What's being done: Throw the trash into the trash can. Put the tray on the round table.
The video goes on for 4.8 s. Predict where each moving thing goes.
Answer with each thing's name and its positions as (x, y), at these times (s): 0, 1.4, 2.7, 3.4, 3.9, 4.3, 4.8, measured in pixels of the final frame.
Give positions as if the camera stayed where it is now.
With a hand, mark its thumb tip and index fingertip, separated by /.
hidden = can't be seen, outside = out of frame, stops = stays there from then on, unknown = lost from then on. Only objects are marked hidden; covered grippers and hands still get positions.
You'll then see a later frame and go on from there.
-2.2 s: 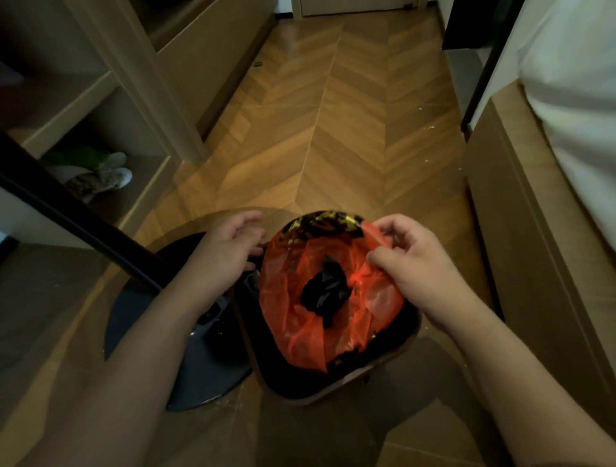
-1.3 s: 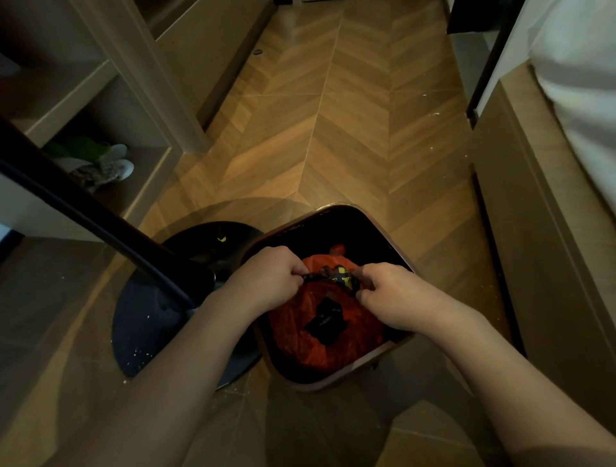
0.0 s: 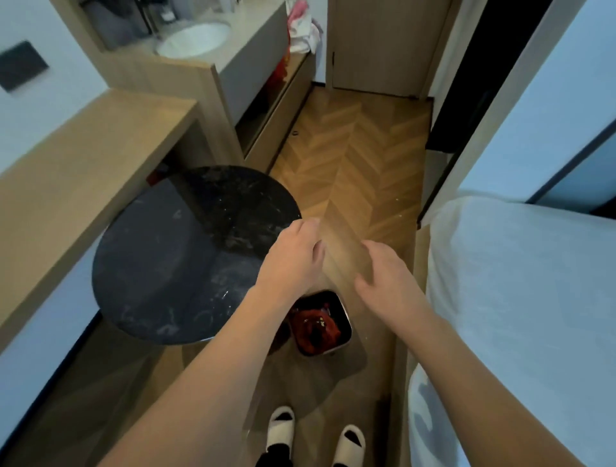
left hand: (319, 241)/(315, 223) outside unknown
right hand: (356, 275)/(362, 237) outside unknown

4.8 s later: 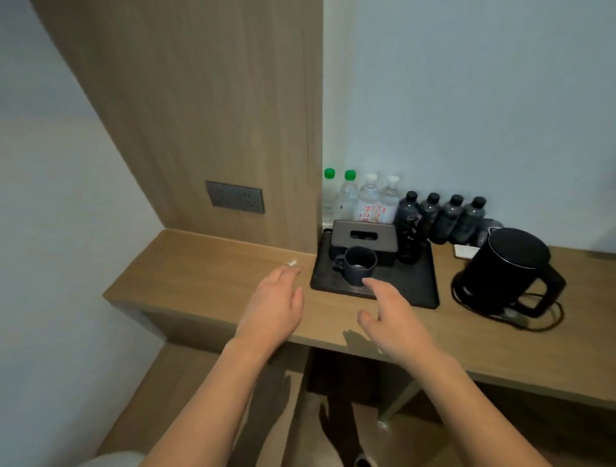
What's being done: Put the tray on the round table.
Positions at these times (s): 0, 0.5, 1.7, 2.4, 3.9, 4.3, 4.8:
black tray with tissue box, mug and ashtray: (375, 272) (375, 272) (380, 276) (395, 289) outside hidden hidden
left hand: (302, 286)/(299, 261) (332, 250)/(328, 240) (320, 243)/(315, 268) (352, 229)/(345, 258) outside unknown
right hand: (357, 309)/(362, 272) (405, 264)/(413, 253) (437, 259)/(431, 278) (470, 290)/(460, 313) unknown

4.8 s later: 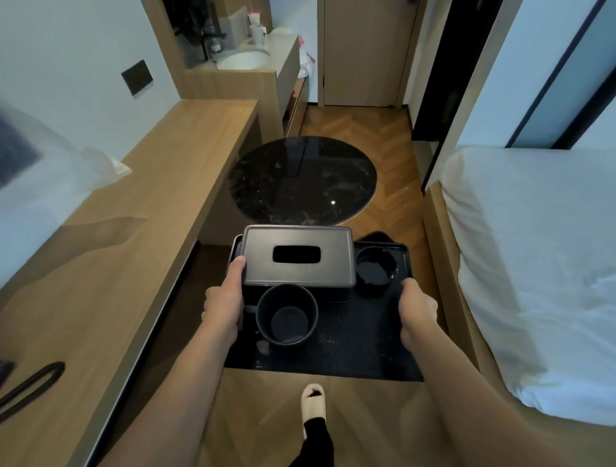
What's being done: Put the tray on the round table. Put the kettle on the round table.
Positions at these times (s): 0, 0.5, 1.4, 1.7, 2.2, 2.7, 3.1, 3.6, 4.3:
black tray with tissue box, mug and ashtray: (322, 308) (326, 204) (306, 147) (303, 150) (302, 146) (303, 146) (303, 146) hidden hidden
left hand: (234, 255)/(236, 281) (263, 160)/(266, 196) (268, 124)/(264, 150) (268, 132)/(262, 153) (270, 137)/(259, 148) (255, 133)/(245, 129) (194, 161)/(173, 160) (57, 443)/outside unknown
right hand: (402, 279)/(404, 297) (384, 188)/(385, 209) (340, 139)/(344, 155) (332, 143)/(340, 155) (327, 143)/(342, 141) (297, 130)/(296, 116) (238, 141)/(227, 125) (114, 320)/(63, 313) unknown

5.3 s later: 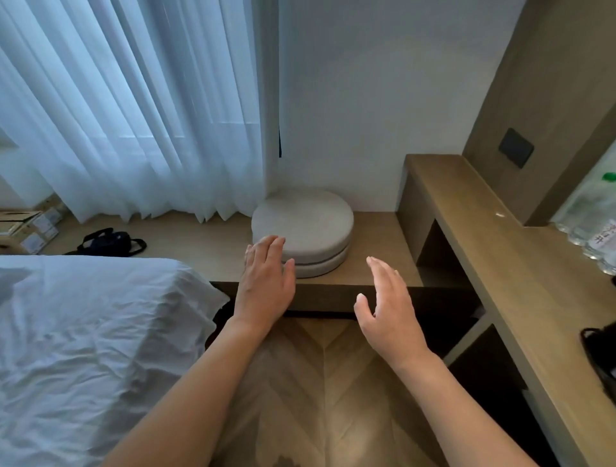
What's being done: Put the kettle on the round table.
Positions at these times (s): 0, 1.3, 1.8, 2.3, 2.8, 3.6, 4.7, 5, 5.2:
black electric kettle: (604, 354) (604, 354) (604, 354) (604, 354) (604, 354) (604, 354) outside outside outside
left hand: (289, 262)/(280, 239) (317, 125)/(315, 121) (368, 125)/(369, 122) (477, 167)/(489, 159) (523, 175)/(536, 168) outside outside outside outside
right hand: (356, 293)/(365, 257) (344, 137)/(351, 126) (394, 141)/(407, 129) (493, 196)/(527, 191) (541, 207)/(577, 200) outside outside outside outside

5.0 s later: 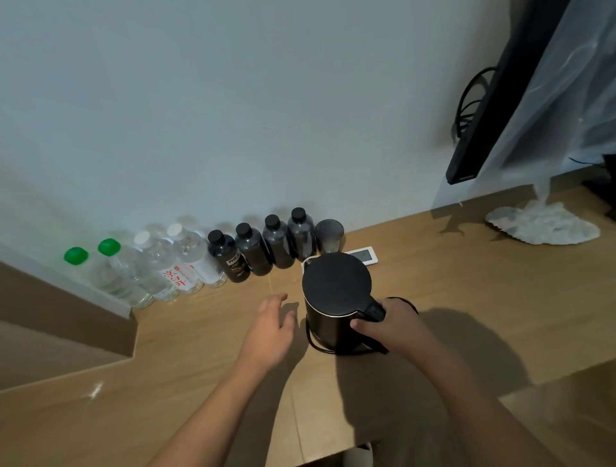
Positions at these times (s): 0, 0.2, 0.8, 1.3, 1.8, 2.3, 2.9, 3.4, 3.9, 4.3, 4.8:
black electric kettle: (337, 300) (335, 290) (429, 253) (422, 258) (439, 251) outside outside hidden outside hidden outside
round black kettle base with cord: (335, 337) (335, 337) (342, 319) (341, 323) (333, 303) (426, 334) outside outside outside outside outside
left hand: (291, 309)/(286, 292) (285, 313)/(280, 298) (355, 327)/(330, 284) (351, 324)/(329, 291) (346, 297)/(322, 259) (439, 333)/(420, 272) outside outside outside outside outside
right hand: (352, 322)/(367, 325) (345, 298)/(365, 305) (440, 271)/(453, 251) (431, 273)/(442, 266) (448, 262)/(475, 246) outside unknown

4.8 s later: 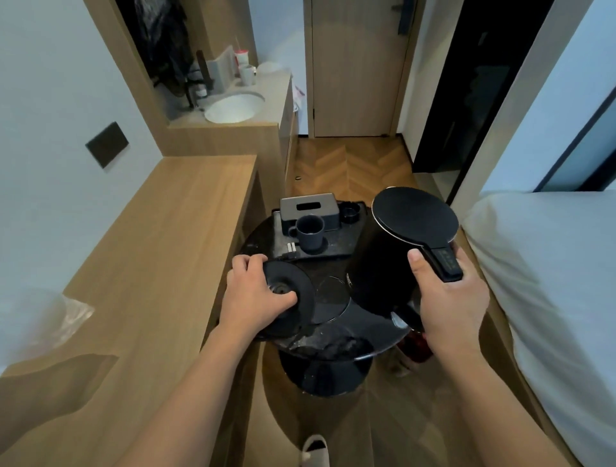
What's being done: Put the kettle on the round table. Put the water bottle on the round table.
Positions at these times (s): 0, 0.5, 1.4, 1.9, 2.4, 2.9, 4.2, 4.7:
black electric kettle: (401, 250) (454, 172) (448, 183) (429, 195) (411, 201) (404, 211) (394, 221) hidden
round black kettle base with cord: (279, 299) (354, 233) (381, 283) (379, 285) (374, 293) (374, 293) (374, 293) hidden
left hand: (296, 290)/(265, 255) (369, 227)/(352, 200) (395, 276)/(374, 254) (380, 298)/(359, 260) (360, 237)/(360, 239) (382, 217)/(374, 215) (268, 242)/(253, 239) (68, 428)/(36, 429)
right hand: (416, 248)/(434, 237) (467, 183)/(480, 181) (455, 205)/(463, 194) (434, 221)/(433, 212) (412, 233)/(408, 228) (410, 246)/(408, 249) (298, 228)/(288, 204) (109, 385)/(79, 345)

